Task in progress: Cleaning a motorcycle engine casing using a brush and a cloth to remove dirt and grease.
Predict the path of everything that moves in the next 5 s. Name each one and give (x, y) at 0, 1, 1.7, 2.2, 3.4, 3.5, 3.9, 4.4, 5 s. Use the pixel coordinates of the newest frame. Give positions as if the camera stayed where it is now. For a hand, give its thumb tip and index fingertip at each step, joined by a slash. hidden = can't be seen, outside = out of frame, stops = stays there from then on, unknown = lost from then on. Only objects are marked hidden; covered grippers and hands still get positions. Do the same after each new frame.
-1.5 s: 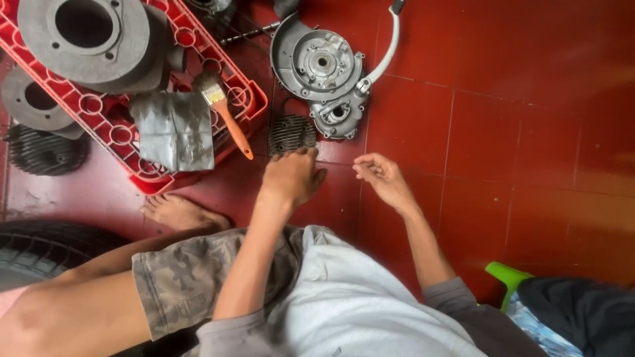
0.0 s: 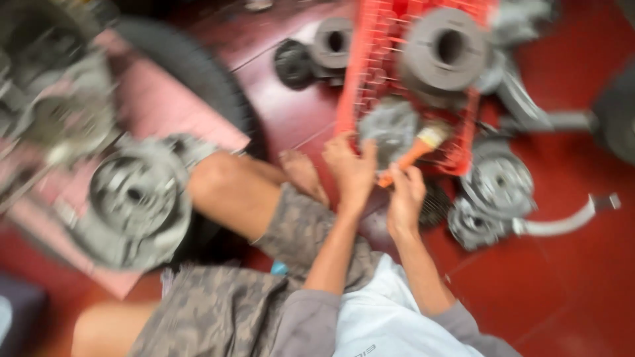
orange-handled paintbrush: (417, 151) (300, 128) (127, 239) (152, 204) (170, 162) stops
creased grey sandpaper sheet: (387, 129) (334, 114) (87, 234) (78, 230) (99, 227) stops
round finned cylinder head: (433, 205) (433, 205) (433, 205) (433, 205) (433, 205) (433, 205) (433, 205) (433, 205) (416, 166)
left hand: (369, 146)/(355, 135) (324, 140)/(299, 114) (87, 253)/(41, 258) (96, 253)/(81, 245) (350, 137)/(349, 108) (385, 129)/(389, 102) (459, 122)/(466, 103) (441, 128)/(447, 105) (396, 140)/(419, 114)
right hand: (391, 165)/(392, 166) (309, 186)/(302, 172) (122, 250)/(118, 243) (143, 204)/(155, 201) (346, 159)/(346, 141) (375, 152)/(379, 134) (458, 144)/(465, 132) (429, 167)/(434, 160) (386, 171)/(417, 161)

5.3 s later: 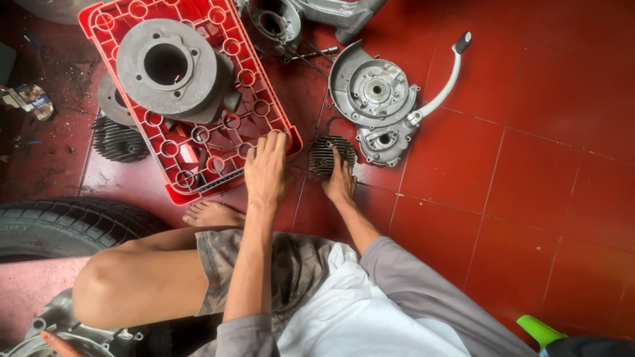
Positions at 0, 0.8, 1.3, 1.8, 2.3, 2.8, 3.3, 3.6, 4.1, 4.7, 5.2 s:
round finned cylinder head: (331, 158) (331, 165) (337, 187) stops
round metal cover with lever: (376, 100) (376, 100) (376, 105) (403, 109) (403, 116) (410, 128) (394, 144) stops
left hand: (282, 175)/(281, 138) (277, 183)/(275, 150) (282, 187)/(277, 154) (288, 183)/(284, 160) (313, 222)/(311, 204) (306, 193)/(301, 187) (246, 194)/(247, 195) (205, 203)/(194, 207) (200, 165)/(203, 166) (199, 164)/(207, 162) (182, 184)/(199, 169)
right hand: (325, 181)/(335, 149) (329, 174)/(340, 162) (368, 150)/(400, 139) (403, 154)/(430, 143) (372, 173)/(401, 156) (377, 162)/(405, 156) (241, 169)/(229, 167) (223, 183)/(227, 176) (209, 169)/(219, 168) (204, 182)/(216, 180) (223, 165)/(211, 160)

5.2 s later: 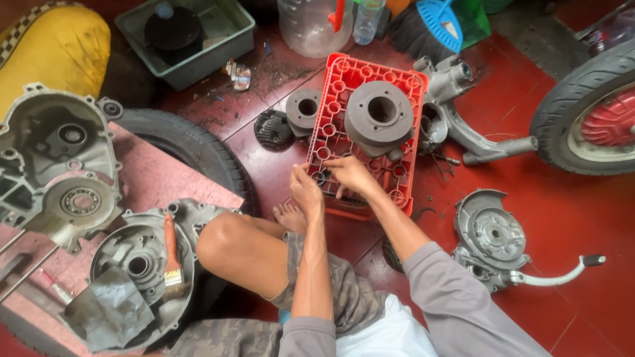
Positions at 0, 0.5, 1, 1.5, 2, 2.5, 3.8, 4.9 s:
creased grey sandpaper sheet: (107, 309) (107, 309) (107, 309) (107, 309) (107, 309) (72, 334) (68, 288) (109, 245)
small blue-black sandpaper strip: hidden hidden hidden (297, 166) (122, 287) (96, 231) (87, 238) (87, 238)
left hand: (296, 169)/(312, 166) (305, 171)/(313, 172) (306, 171)/(313, 173) (300, 166)/(303, 162) (131, 280)/(114, 268) (98, 336)/(68, 341) outside/(29, 319) outside
right hand: (336, 174)/(325, 165) (327, 172)/(328, 173) (341, 174)/(341, 176) (315, 171)/(316, 157) (143, 259)/(127, 242) (104, 219)/(95, 215) (84, 250)/(82, 259) (84, 232)/(94, 230)

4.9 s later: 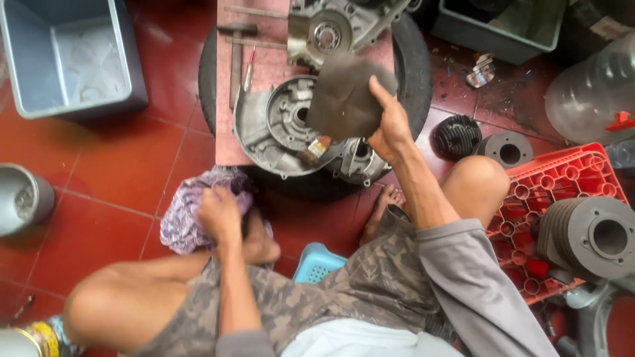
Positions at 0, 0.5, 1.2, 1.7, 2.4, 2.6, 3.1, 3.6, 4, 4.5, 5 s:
creased grey sandpaper sheet: (351, 97) (352, 102) (332, 106) (335, 124) (342, 96) (329, 89) (342, 96) (336, 91) (349, 91) (341, 89) (348, 82)
purple patterned cloth: (203, 208) (264, 173) (254, 161) (255, 152) (263, 154) (275, 158) (267, 154) (266, 155) (261, 149) (271, 160) (271, 161)
left hand: (221, 188)/(221, 196) (257, 139)/(258, 119) (315, 142)/(305, 117) (252, 130)/(279, 90) (329, 146)/(338, 103) (342, 157)/(353, 112) (319, 136)/(330, 100) (319, 128)/(332, 98) (294, 126)/(313, 88) (349, 160)/(351, 126) (348, 165)/(350, 135)
right hand: (372, 76)/(368, 80) (341, 102)/(351, 90) (339, 100)/(341, 95) (340, 117)/(338, 109) (350, 102)/(342, 110) (373, 87)/(335, 84) (382, 85)/(370, 61) (343, 115)/(336, 107) (364, 99)/(360, 82) (366, 95)/(349, 83) (375, 85)/(356, 70)

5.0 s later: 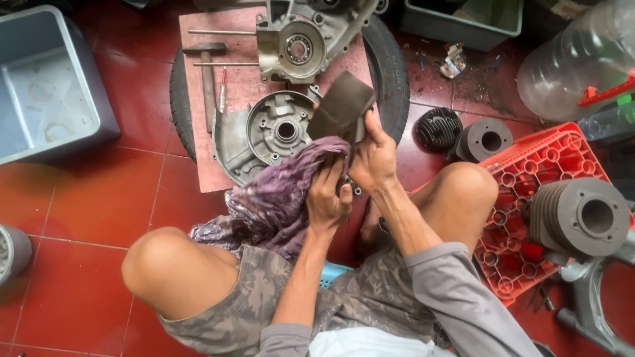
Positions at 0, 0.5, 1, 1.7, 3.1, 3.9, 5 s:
orange-handled paintbrush: (310, 159) (310, 159) (310, 159) (310, 159) (326, 150) (329, 72) (329, 129)
creased grey sandpaper sheet: (341, 109) (364, 110) (372, 115) (372, 88) (362, 90) (351, 85) (351, 85)
purple patterned cloth: (273, 198) (235, 217) (199, 209) stops
left hand: (350, 190)/(346, 157) (223, 197)/(194, 186) (224, 188)/(171, 185) (381, 112)/(357, 86) (317, 166)/(310, 152) (306, 160)/(299, 144) (263, 176)/(249, 163)
right hand: (369, 110)/(348, 97) (415, 104)/(375, 92) (384, 101)/(384, 99) (388, 97)/(401, 83) (363, 92)/(363, 78) (325, 100)/(318, 90) (322, 126)/(324, 135)

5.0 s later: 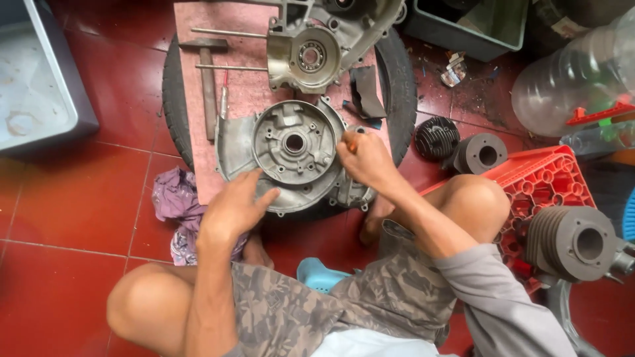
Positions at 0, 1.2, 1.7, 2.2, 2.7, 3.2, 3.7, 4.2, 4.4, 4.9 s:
orange-handled paintbrush: (352, 149) (333, 176) (317, 196) (335, 181) (274, 188) (245, 109) (242, 153) (247, 140) (246, 140) (284, 126)
left hand: (275, 191)/(258, 173) (265, 184)/(247, 166) (263, 184)/(245, 164) (251, 179)/(235, 160) (224, 175)/(210, 145) (218, 183)/(207, 149) (214, 184)/(205, 152) (220, 182)/(211, 153) (222, 181)/(212, 154) (230, 180)/(214, 153)
right hand: (342, 144)/(343, 152) (335, 167)/(340, 162) (314, 211)/(312, 191) (327, 191)/(327, 188) (261, 186)/(266, 195) (234, 109)/(240, 118) (234, 139)/(231, 154) (237, 143)/(248, 146) (237, 141)/(246, 157) (275, 121)/(267, 122)

